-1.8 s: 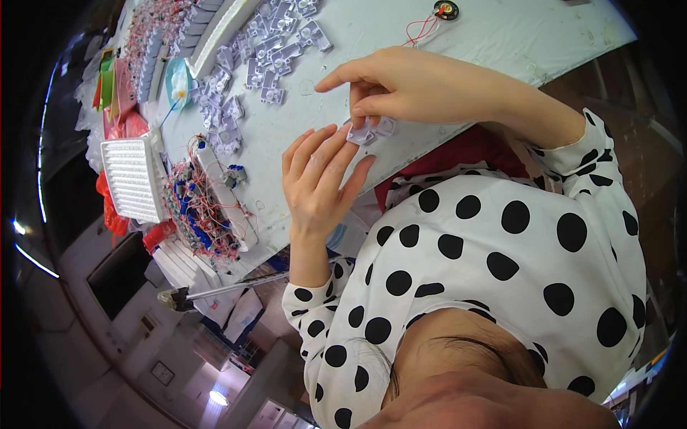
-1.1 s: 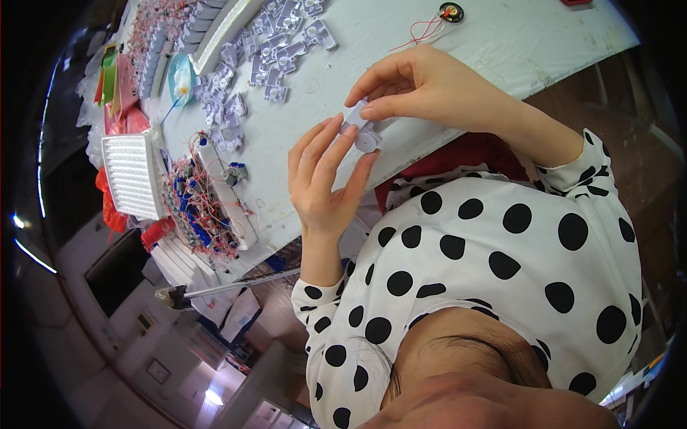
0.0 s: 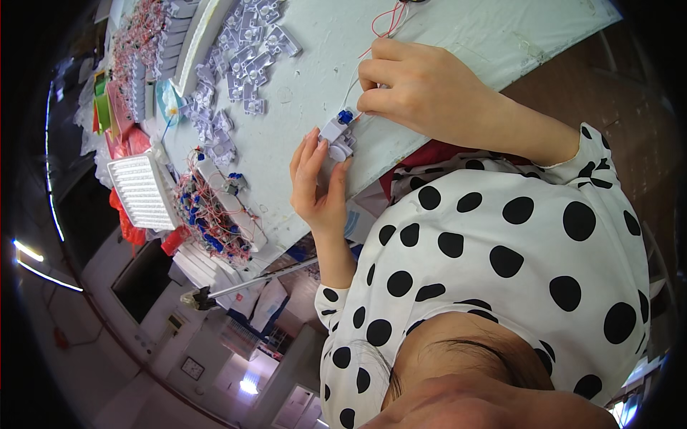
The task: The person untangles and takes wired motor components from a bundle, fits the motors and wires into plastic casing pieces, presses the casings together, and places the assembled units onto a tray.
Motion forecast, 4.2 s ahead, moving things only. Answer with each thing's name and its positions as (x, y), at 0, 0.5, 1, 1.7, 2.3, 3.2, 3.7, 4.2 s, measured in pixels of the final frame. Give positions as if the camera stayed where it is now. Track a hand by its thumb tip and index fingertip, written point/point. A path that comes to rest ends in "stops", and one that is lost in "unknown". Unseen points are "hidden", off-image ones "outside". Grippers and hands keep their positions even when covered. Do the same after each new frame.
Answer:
pale lavender casing cover: (335, 137) (338, 131) (339, 128) (340, 123) (333, 73) hidden hidden (100, 44)
pale lavender casing base: (346, 144) (337, 145) (317, 149) (323, 170) (313, 111) hidden (82, 49) (94, 58)
wired motor with blue cap and speaker: (342, 119) (347, 115) hidden hidden (345, 71) hidden (101, 31) (116, 38)
left hand: (342, 160)/(323, 139) (343, 156)/(335, 133) (357, 165)/(349, 138) (361, 145)/(341, 124) (337, 92)/(316, 70) unknown
right hand: (377, 109)/(376, 101) (374, 115)/(361, 109) (378, 126)/(352, 119) (372, 118)/(348, 114) (361, 73)/(341, 59) outside outside outside

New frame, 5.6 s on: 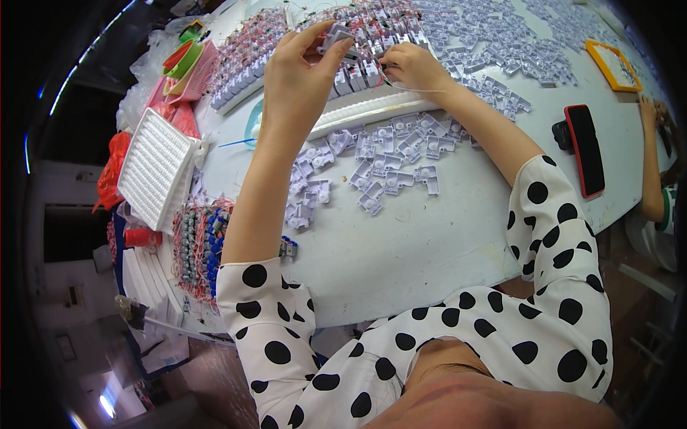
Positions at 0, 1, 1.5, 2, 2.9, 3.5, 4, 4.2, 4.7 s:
pale lavender casing cover: (338, 38) (337, 48) (334, 52) (325, 23) (382, 54) (379, 57) (393, 55) (383, 61) (386, 57)
pale lavender casing base: (340, 46) (339, 56) (336, 60) (328, 33) (384, 62) (379, 64) (392, 60) (389, 60) (384, 62)
wired motor with blue cap and speaker: (350, 53) (349, 61) (347, 64) (336, 40) (386, 66) (371, 71) (368, 58) stops
left hand: (345, 46)/(328, 25) (347, 56)/(328, 37) (342, 56)/(324, 39) (335, 29)/(312, 15) (389, 59)/(372, 40) (384, 69)/(368, 49) (388, 64)/(373, 50) (386, 68)/(376, 57) (386, 62)/(370, 56)
right hand: (384, 71)/(380, 62) (382, 68)/(380, 66) (382, 69)/(378, 66) (405, 42)/(391, 36) (397, 31)/(383, 40) (362, 44)/(364, 49) (334, 31)/(338, 32) (329, 37)/(334, 36) (365, 36)/(366, 31)

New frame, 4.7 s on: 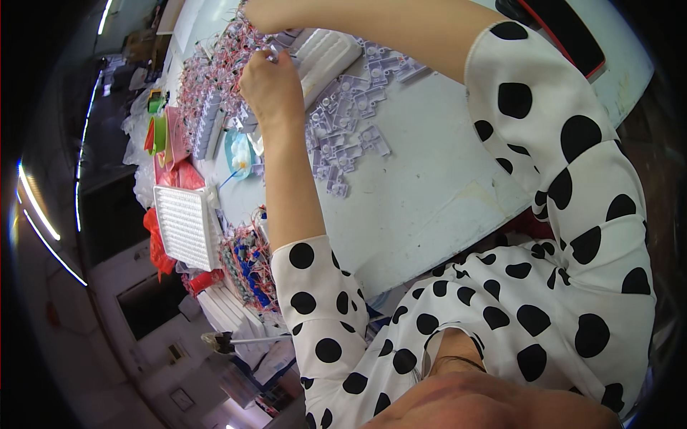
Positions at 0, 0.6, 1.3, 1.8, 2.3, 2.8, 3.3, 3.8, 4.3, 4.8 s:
pale lavender casing cover: (273, 55) (268, 65) (272, 53) (268, 69) (271, 59) (276, 54) (282, 62) (282, 62) hidden hidden
pale lavender casing base: hidden hidden hidden hidden hidden hidden (416, 73) (410, 72) (389, 130) (416, 193)
left hand: (281, 55)/(268, 58) (284, 58)/(265, 62) (287, 50)/(271, 53) (280, 66)/(263, 71) (282, 61)/(269, 66) (282, 54)/(269, 58) (240, 187)/(236, 169) (380, 249)/(366, 234) (365, 254)/(348, 243) (316, 288)/(299, 282)
right hand: (260, 39)/(259, 32) (279, 52)/(281, 50) (262, 31)/(260, 27) (261, 54)/(261, 55) (238, 32)/(236, 29) (257, 16)/(254, 12) (453, 82)/(444, 70) (431, 63)/(424, 54) (385, 148)/(370, 113) (440, 180)/(403, 177)

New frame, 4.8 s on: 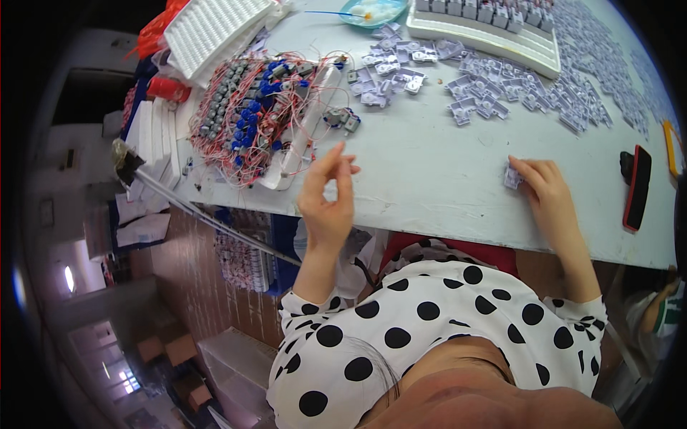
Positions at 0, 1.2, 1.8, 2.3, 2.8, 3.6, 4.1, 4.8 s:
left hand: (347, 165)/(341, 144) (288, 136)/(288, 130) (267, 122)/(274, 114) (288, 122)/(286, 120) (288, 109)/(286, 99) (282, 114)/(284, 110) (292, 170)/(289, 162) (310, 162)/(306, 156)
right hand: (526, 186)/(514, 160) (486, 201)/(463, 180) (308, 108)/(288, 104) (302, 101)/(303, 99) (301, 99)/(300, 95) (302, 98)/(305, 96) (337, 114)/(326, 115) (310, 122)/(313, 119)

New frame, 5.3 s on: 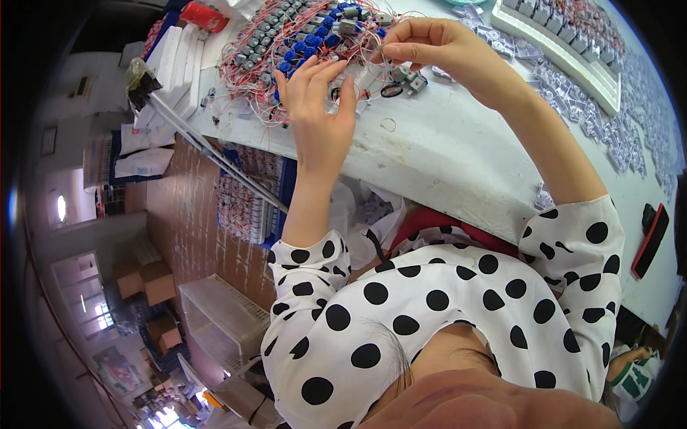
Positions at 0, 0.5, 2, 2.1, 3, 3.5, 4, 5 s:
pale lavender casing base: (544, 197) (544, 197) (544, 197) (544, 197) (544, 197) (514, 172) (517, 175) (531, 178)
wired motor with blue cap and speaker: (401, 75) (424, 99) (537, 197) (537, 196) (533, 208) (528, 171) (528, 173) (546, 179)
left hand: (349, 82)/(344, 65) (407, 102)/(413, 48) (529, 206)/(538, 185) (529, 207)/(537, 186) (522, 210)/(531, 194) (507, 185)/(521, 162) (508, 178)/(520, 154) (505, 155)/(514, 126)
right hand: (387, 53)/(383, 54) (447, 31)/(426, 47) (539, 211)/(550, 204) (539, 211)/(551, 204) (542, 216)/(547, 202) (533, 184)/(537, 173) (530, 182)/(535, 181) (545, 184)/(549, 167)

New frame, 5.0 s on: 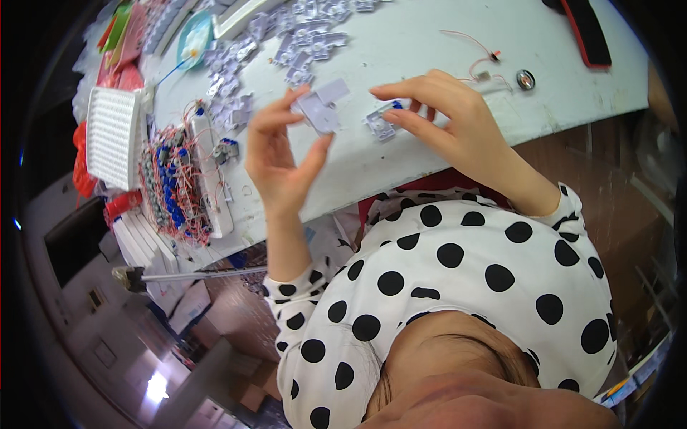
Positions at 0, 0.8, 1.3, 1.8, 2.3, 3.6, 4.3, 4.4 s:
pale lavender casing base: (383, 121) (374, 131) (374, 131) (369, 127) (367, 130) (392, 133) (390, 119) (383, 112)
wired motor with blue cap and speaker: (391, 110) (391, 112) (391, 113) (408, 108) (412, 111) hidden hidden (389, 103)
pale lavender casing cover: (321, 106) (361, 126) (351, 124) (351, 123) (350, 125) (380, 126) (384, 113) (376, 104)
left hand: (333, 133)/(300, 110) (364, 146)/(353, 119) (357, 150)/(348, 124) (356, 149)/(343, 122) (354, 149)/(343, 123) (376, 150)/(376, 125) (379, 134)/(374, 109) (372, 128)/(364, 100)
right hand: (393, 118)/(382, 94) (382, 114)/(377, 104) (385, 97)/(381, 90) (402, 77)/(399, 73) (405, 79)/(401, 75) (413, 120)/(395, 108) (407, 115)/(396, 100) (402, 110)/(389, 92)

